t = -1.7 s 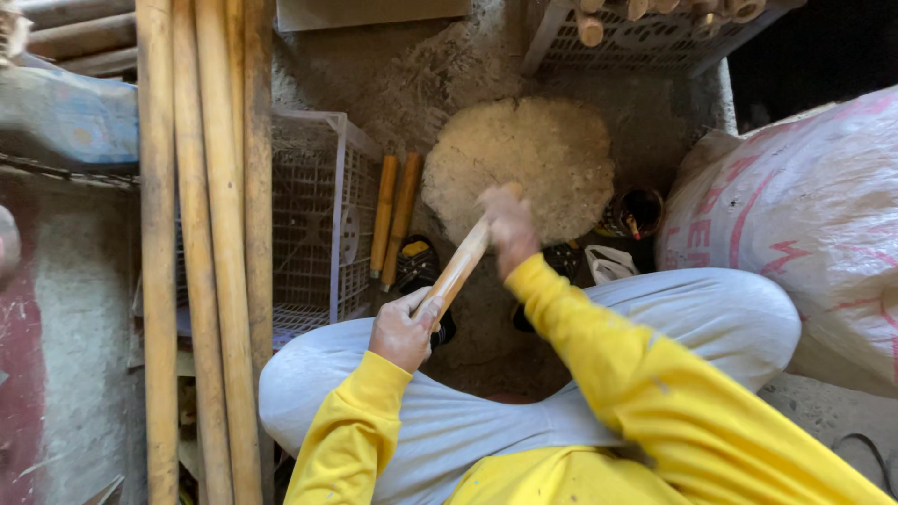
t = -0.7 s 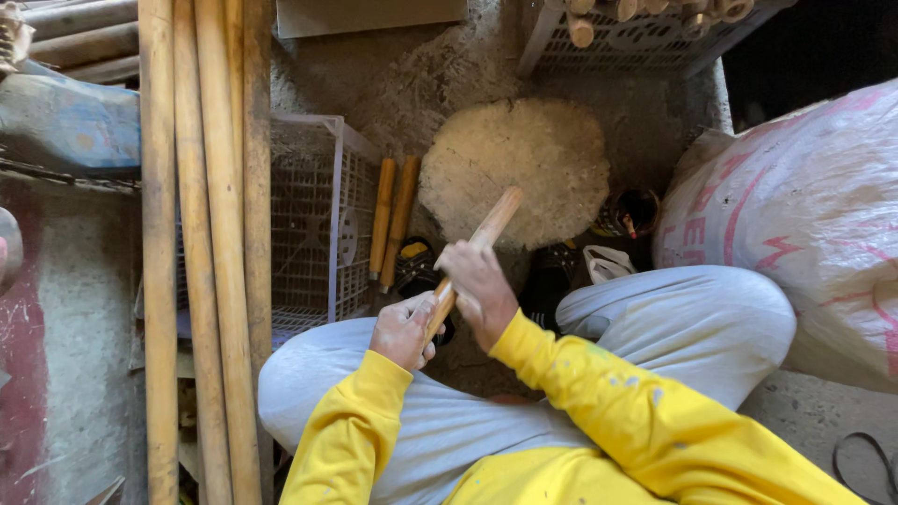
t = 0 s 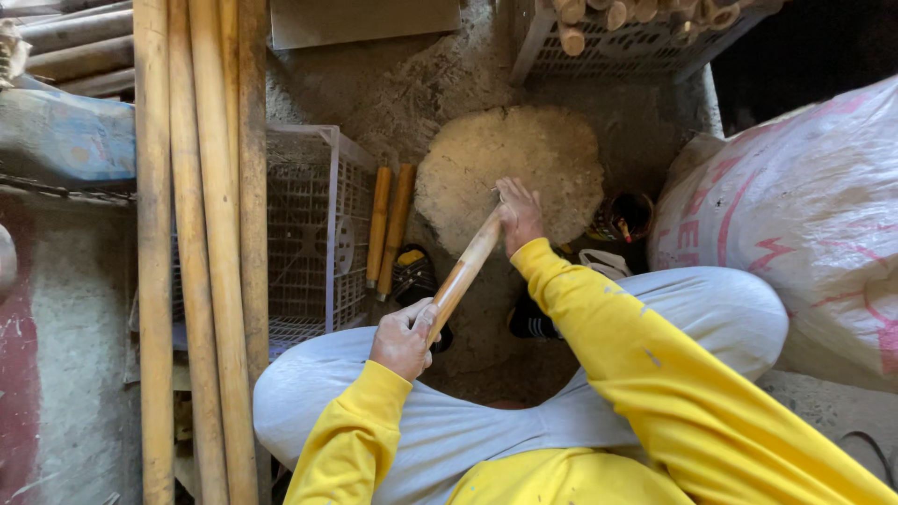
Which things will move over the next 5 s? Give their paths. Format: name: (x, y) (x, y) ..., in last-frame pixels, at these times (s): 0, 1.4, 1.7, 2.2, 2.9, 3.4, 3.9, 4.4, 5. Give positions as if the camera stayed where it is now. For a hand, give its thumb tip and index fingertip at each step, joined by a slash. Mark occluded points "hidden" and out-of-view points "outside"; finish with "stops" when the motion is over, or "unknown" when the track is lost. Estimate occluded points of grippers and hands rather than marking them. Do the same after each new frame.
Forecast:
left hand: (434, 307)/(445, 302) (431, 306)/(447, 311) (434, 305)/(446, 304) (438, 309)/(438, 300) (441, 307)/(436, 297) (437, 306)/(449, 308) (445, 310)/(435, 295) (431, 313)/(418, 291) (431, 322)/(417, 297)
right hand: (487, 215)/(488, 183) (489, 223)/(483, 193) (493, 221)/(488, 190) (482, 243)/(468, 217) (490, 225)/(483, 193) (480, 262)/(469, 231) (485, 233)/(476, 210) (475, 225)/(463, 203) (457, 259)/(445, 241)

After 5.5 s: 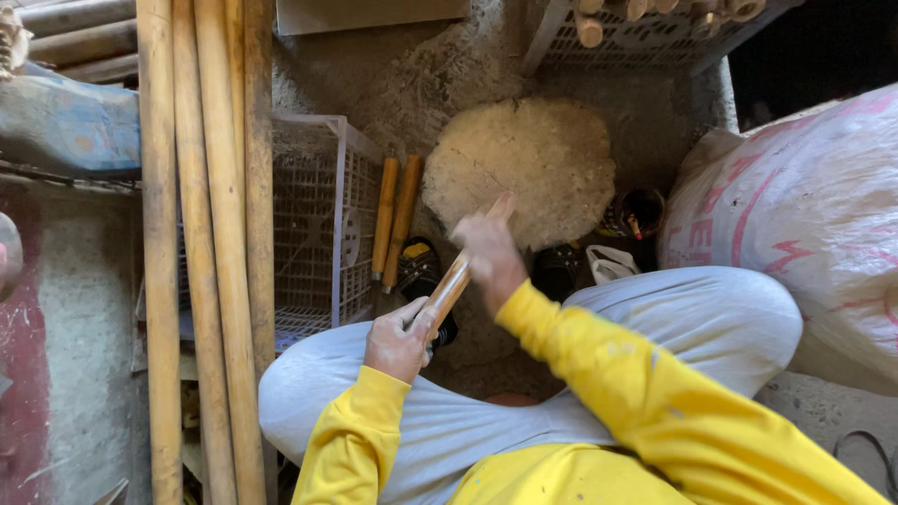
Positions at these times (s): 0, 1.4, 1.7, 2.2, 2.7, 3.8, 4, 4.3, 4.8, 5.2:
short wooden rod: (460, 268) (463, 273) (465, 274) (468, 271) (469, 272) (468, 272) (469, 273) (472, 275) stops
left hand: (433, 311)/(435, 299) (444, 318)/(430, 298) (446, 318)/(430, 296) (450, 324)/(435, 298) (452, 328)/(437, 301) (440, 317)/(437, 304) (441, 318)/(429, 307) (449, 321)/(434, 305) (454, 327)/(438, 303) (457, 331)/(441, 304)
right hand: (469, 248)/(460, 231) (476, 259)/(461, 233) (490, 235)/(482, 208) (488, 243)/(478, 214) (478, 256)/(467, 229) (478, 261)/(464, 235) (490, 226)/(486, 201) (487, 247)/(476, 216) (501, 229)/(495, 202) (503, 228)/(495, 204)

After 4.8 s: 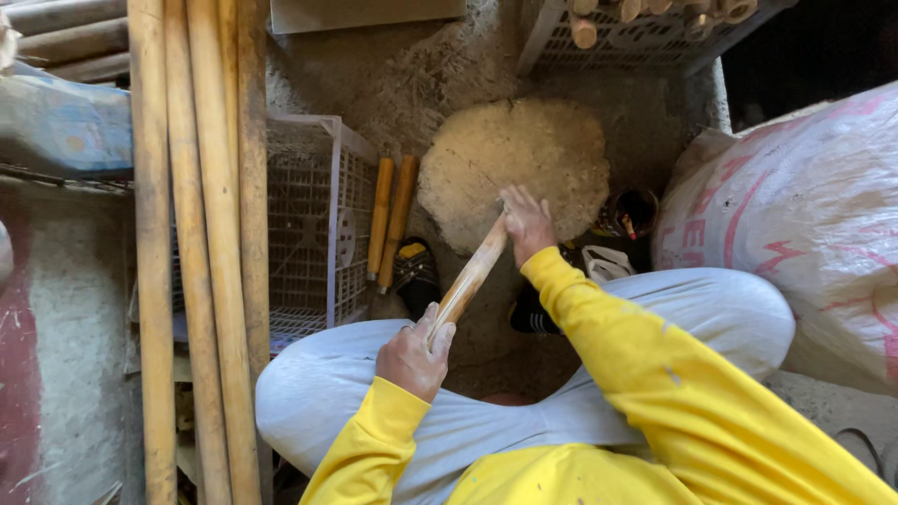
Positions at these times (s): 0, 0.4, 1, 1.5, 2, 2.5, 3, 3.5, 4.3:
right hand: (497, 229)/(491, 202) (499, 228)/(491, 204) (485, 268)/(470, 249) (468, 297)/(452, 266) (478, 269)/(462, 243) (492, 227)/(488, 196) (486, 223)/(477, 196) (486, 224)/(484, 222) (489, 221)/(486, 189)

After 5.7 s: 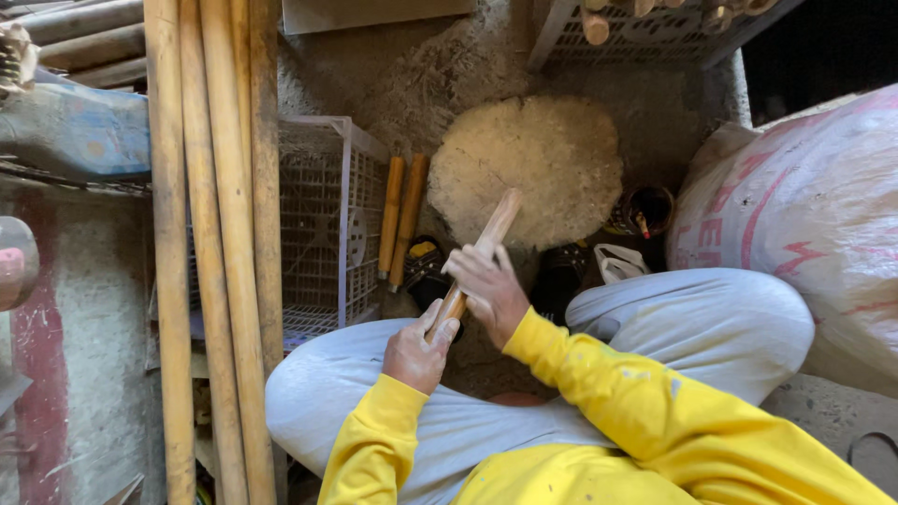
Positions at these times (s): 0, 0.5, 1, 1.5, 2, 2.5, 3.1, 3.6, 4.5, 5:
left hand: (456, 321)/(438, 301) (451, 323)/(438, 305) (456, 326)/(437, 298) (449, 326)/(433, 307) (449, 328)/(431, 304) (446, 320)/(431, 304) (444, 320)/(431, 305) (449, 336)/(430, 312) (446, 333)/(429, 311) (440, 330)/(440, 315)
right hand: (467, 282)/(454, 250) (476, 256)/(462, 232) (484, 224)/(470, 194) (478, 241)/(467, 213) (496, 198)/(489, 170) (473, 266)/(455, 244) (484, 221)/(475, 192) (465, 286)/(448, 259) (478, 259)/(463, 234) (463, 292)/(443, 263)

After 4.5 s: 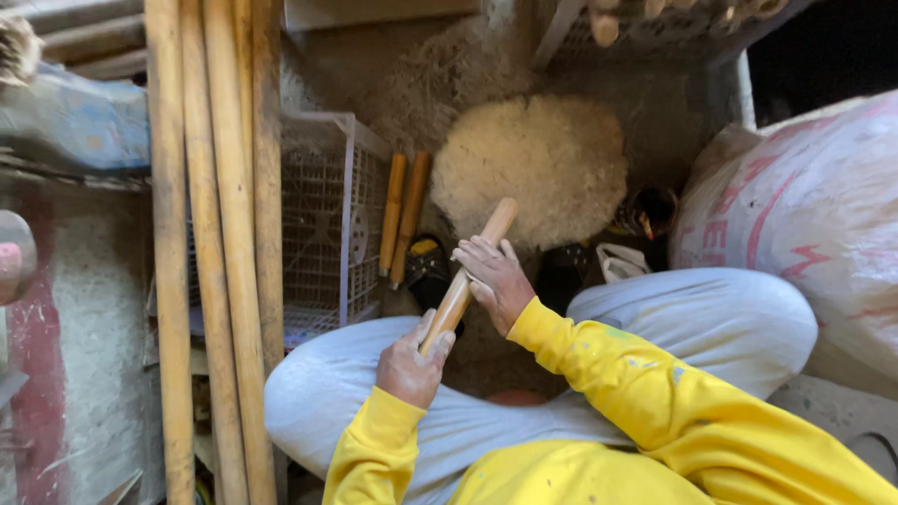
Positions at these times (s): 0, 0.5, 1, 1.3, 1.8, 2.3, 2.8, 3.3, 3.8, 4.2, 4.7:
right hand: (481, 259)/(466, 233) (466, 291)/(446, 262) (477, 235)/(466, 202) (470, 256)/(458, 227) (480, 236)/(472, 205) (480, 231)/(471, 198) (475, 214)/(461, 188) (458, 294)/(439, 263) (458, 260)/(444, 235) (460, 280)/(441, 246) (467, 258)/(453, 231)

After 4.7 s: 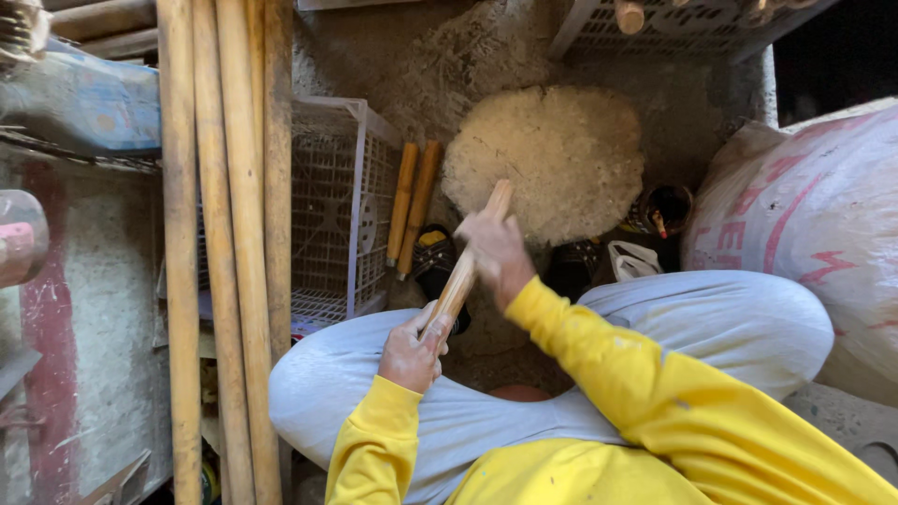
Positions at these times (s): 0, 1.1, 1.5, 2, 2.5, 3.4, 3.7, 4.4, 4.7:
right hand: (477, 250)/(463, 222) (481, 211)/(471, 183) (482, 206)/(473, 174) (471, 246)/(458, 214) (477, 246)/(463, 218) (474, 218)/(468, 181) (474, 223)/(462, 191) (464, 253)/(450, 223) (477, 211)/(471, 174)

